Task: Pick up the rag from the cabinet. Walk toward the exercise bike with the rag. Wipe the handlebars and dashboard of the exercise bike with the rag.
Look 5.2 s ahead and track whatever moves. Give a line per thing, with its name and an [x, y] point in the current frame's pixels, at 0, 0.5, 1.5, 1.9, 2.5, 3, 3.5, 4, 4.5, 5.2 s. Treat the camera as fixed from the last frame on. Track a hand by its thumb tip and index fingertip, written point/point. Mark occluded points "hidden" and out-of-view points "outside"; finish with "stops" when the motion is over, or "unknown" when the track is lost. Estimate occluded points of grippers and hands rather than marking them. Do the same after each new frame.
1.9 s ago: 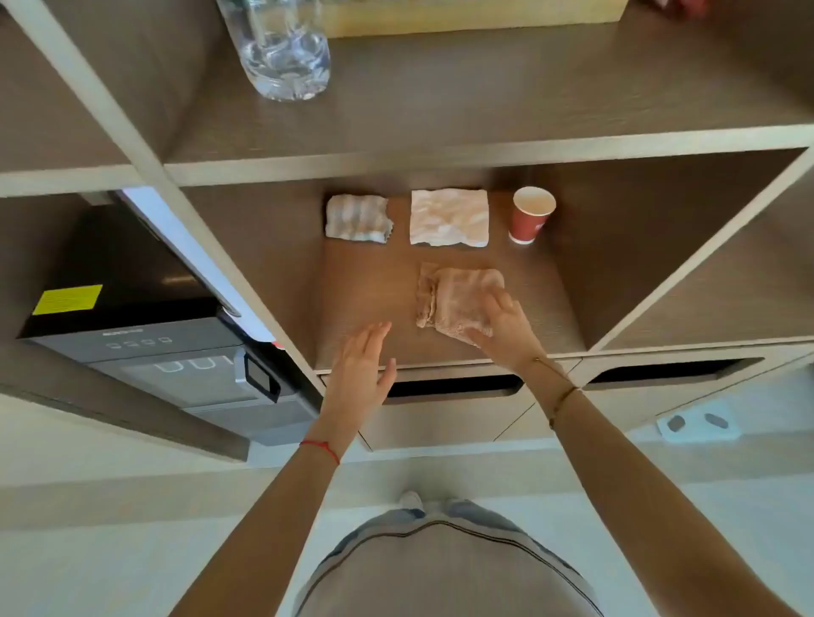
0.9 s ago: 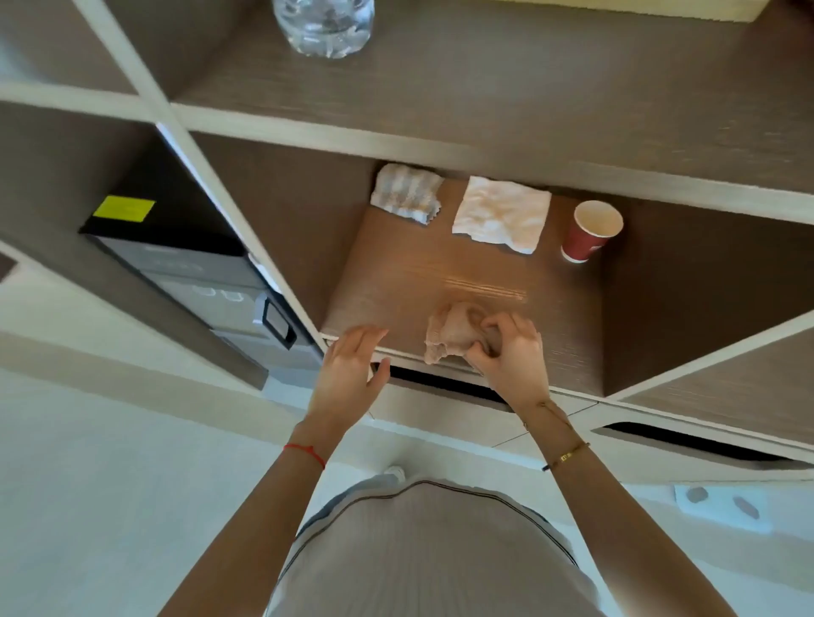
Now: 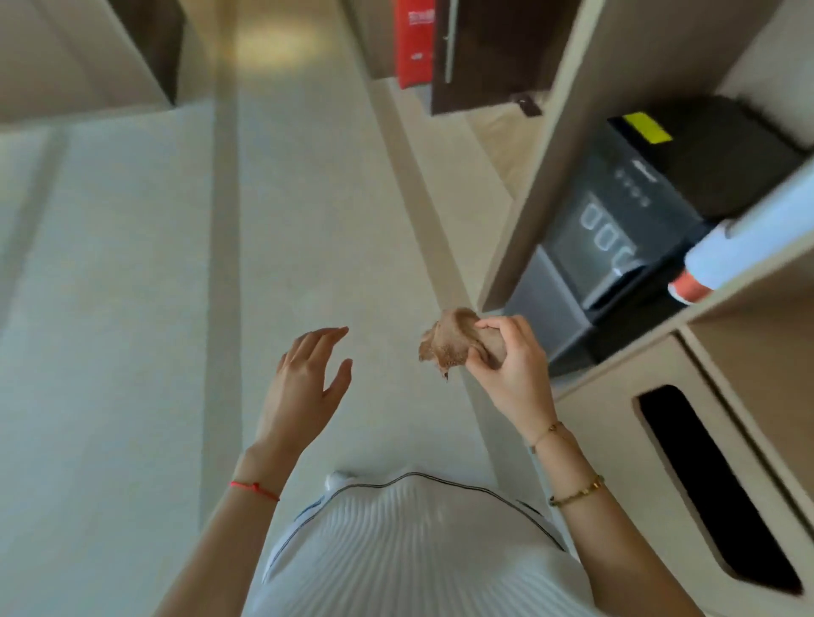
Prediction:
tan rag: [460, 340] [136, 344] outside outside outside outside outside outside outside outside
left hand: [347, 362]/[344, 333] outside outside outside outside outside outside outside outside outside
right hand: [474, 355]/[480, 330] [161, 345]/[146, 323] outside outside outside outside outside outside outside outside

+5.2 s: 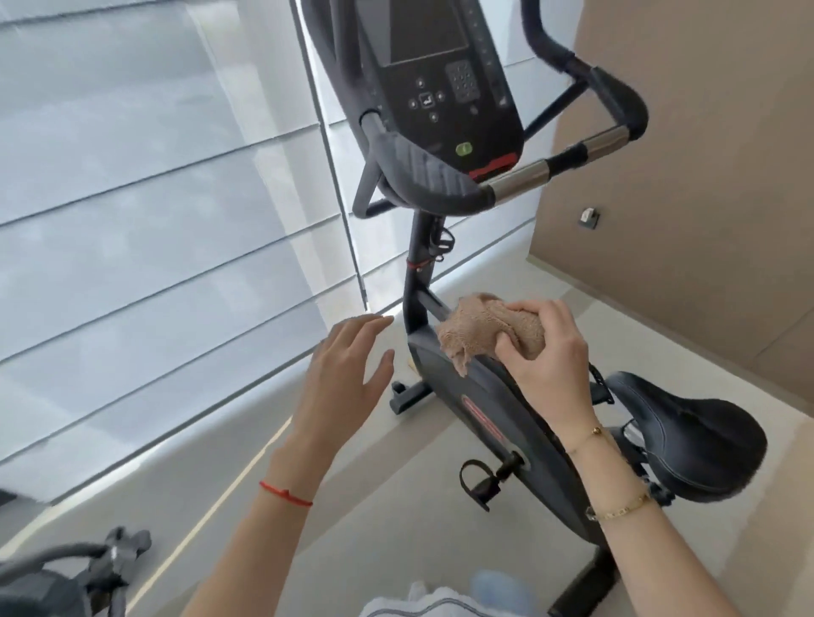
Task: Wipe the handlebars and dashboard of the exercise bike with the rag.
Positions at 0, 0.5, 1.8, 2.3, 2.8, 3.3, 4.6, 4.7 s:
tan rag: [488, 331] [556, 125] [503, 199] [501, 198] [481, 202] [479, 200] [420, 180] [420, 179]
left hand: [387, 351]/[387, 321] [459, 190]/[460, 163] [400, 133]/[405, 157] [398, 132]/[405, 156] [398, 130]/[404, 156] [397, 130]/[405, 155] [385, 122]/[397, 146] [384, 122]/[393, 147]
right hand: [503, 336]/[511, 311] [569, 130]/[591, 120] [507, 161]/[504, 180] [509, 157]/[503, 178] [485, 167]/[477, 186] [493, 164]/[488, 190] [412, 132]/[419, 156] [422, 134]/[433, 164]

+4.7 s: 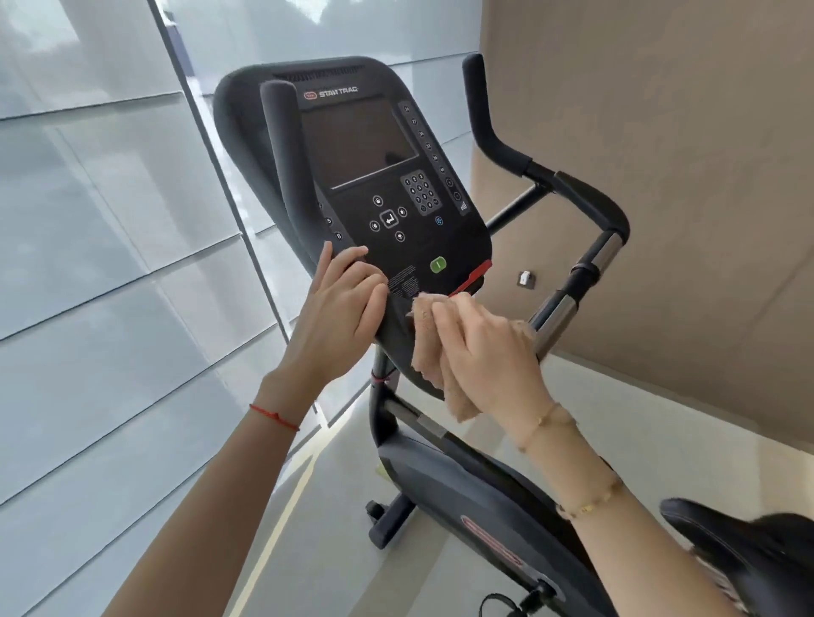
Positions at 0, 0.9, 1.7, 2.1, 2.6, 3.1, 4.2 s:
tan rag: [443, 356] [466, 370] [526, 332] [555, 298] [547, 328] [535, 349] [533, 352]
left hand: [374, 280]/[381, 299] [369, 281]/[377, 300] [385, 288]/[391, 312] [428, 300]/[433, 319] stops
right hand: [442, 302]/[452, 327] [468, 345]/[477, 338] [527, 292]/[518, 312] [564, 262]/[557, 288] [555, 286]/[538, 302] [535, 308]/[525, 325] [523, 314]/[520, 331]

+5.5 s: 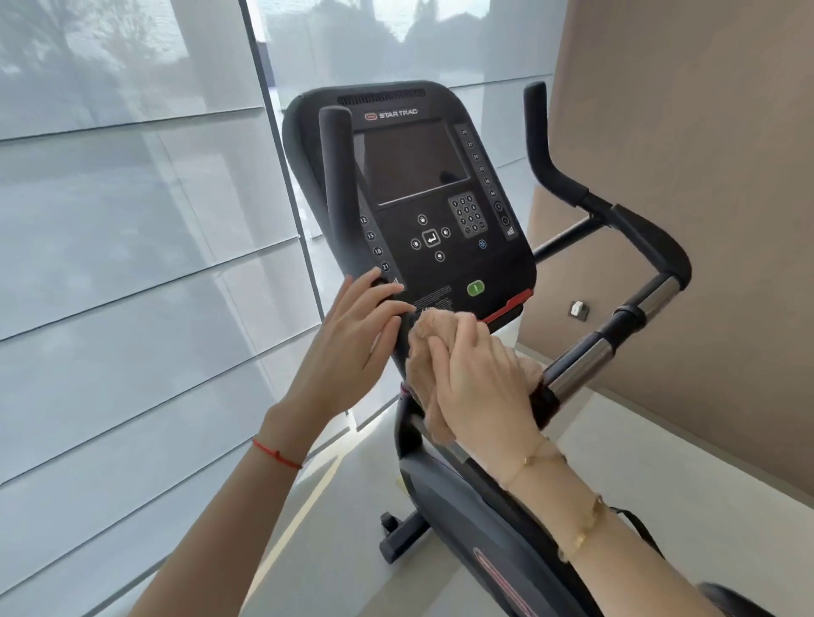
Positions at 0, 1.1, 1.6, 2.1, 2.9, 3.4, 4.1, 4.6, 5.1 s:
tan rag: [431, 363] [343, 216] [350, 128] [352, 223] [344, 119] [354, 242] [409, 361] [453, 404] [575, 347]
left hand: [392, 316]/[408, 311] [307, 118]/[330, 100] [308, 110]/[328, 101] [330, 140]/[333, 96] [313, 122]/[333, 98] [333, 172]/[317, 109] [371, 264]/[407, 268] [423, 326]/[437, 320] [482, 352]/[478, 358]
right hand: [430, 332]/[448, 333] [330, 204]/[364, 205] [324, 118]/[354, 130] [321, 233]/[371, 219] [320, 117]/[348, 117] [332, 260]/[366, 241] [416, 384]/[387, 317] [434, 426]/[439, 366] [585, 333]/[578, 344]

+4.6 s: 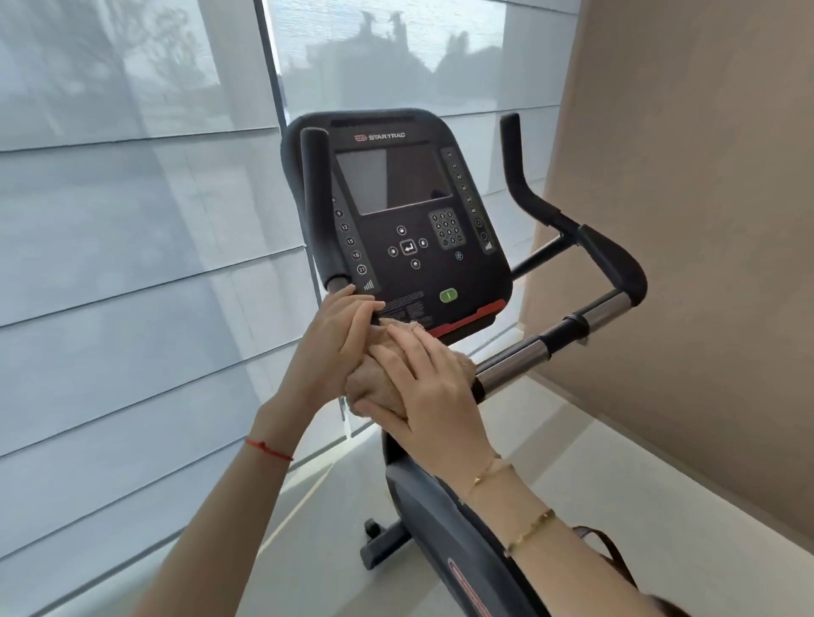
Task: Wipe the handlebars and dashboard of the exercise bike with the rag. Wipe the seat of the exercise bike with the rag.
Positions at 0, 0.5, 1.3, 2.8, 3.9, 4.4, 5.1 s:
tan rag: [382, 379] [509, 344] [475, 371] [688, 537] hidden outside outside
left hand: [361, 310]/[383, 310] [414, 337]/[417, 346] [407, 341]/[414, 352] [567, 467]/[572, 444] outside outside outside
right hand: [358, 394]/[376, 347] [515, 330]/[516, 343] [472, 365]/[473, 365] [691, 529]/[693, 517] unknown

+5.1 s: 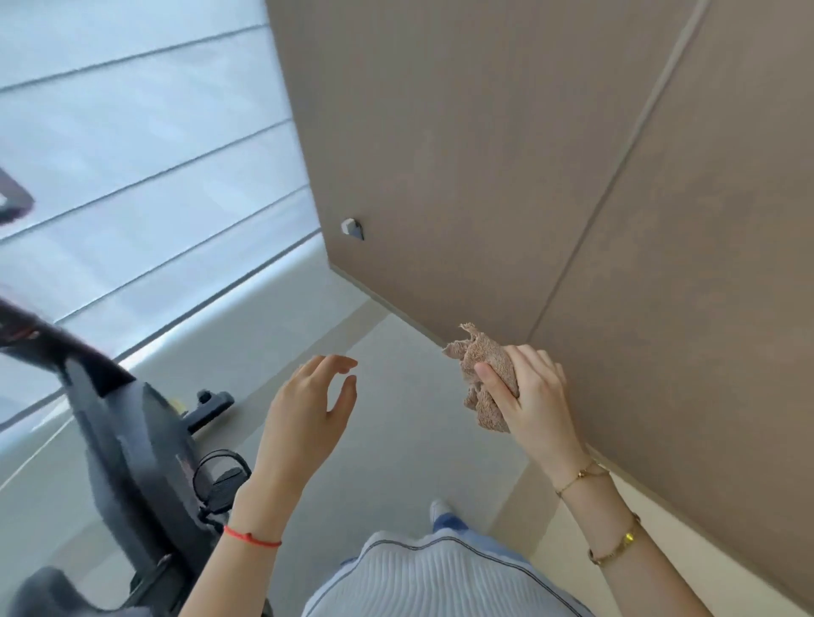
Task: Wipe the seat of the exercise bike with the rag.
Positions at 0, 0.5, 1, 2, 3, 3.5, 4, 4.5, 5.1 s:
tan rag: [486, 373] [303, 209] [90, 105] outside outside outside outside outside outside
left hand: [351, 379]/[355, 366] [214, 268]/[207, 259] outside outside outside outside outside outside outside
right hand: [483, 364]/[495, 369] [296, 192]/[308, 205] [26, 45]/[24, 70] outside outside outside outside outside outside

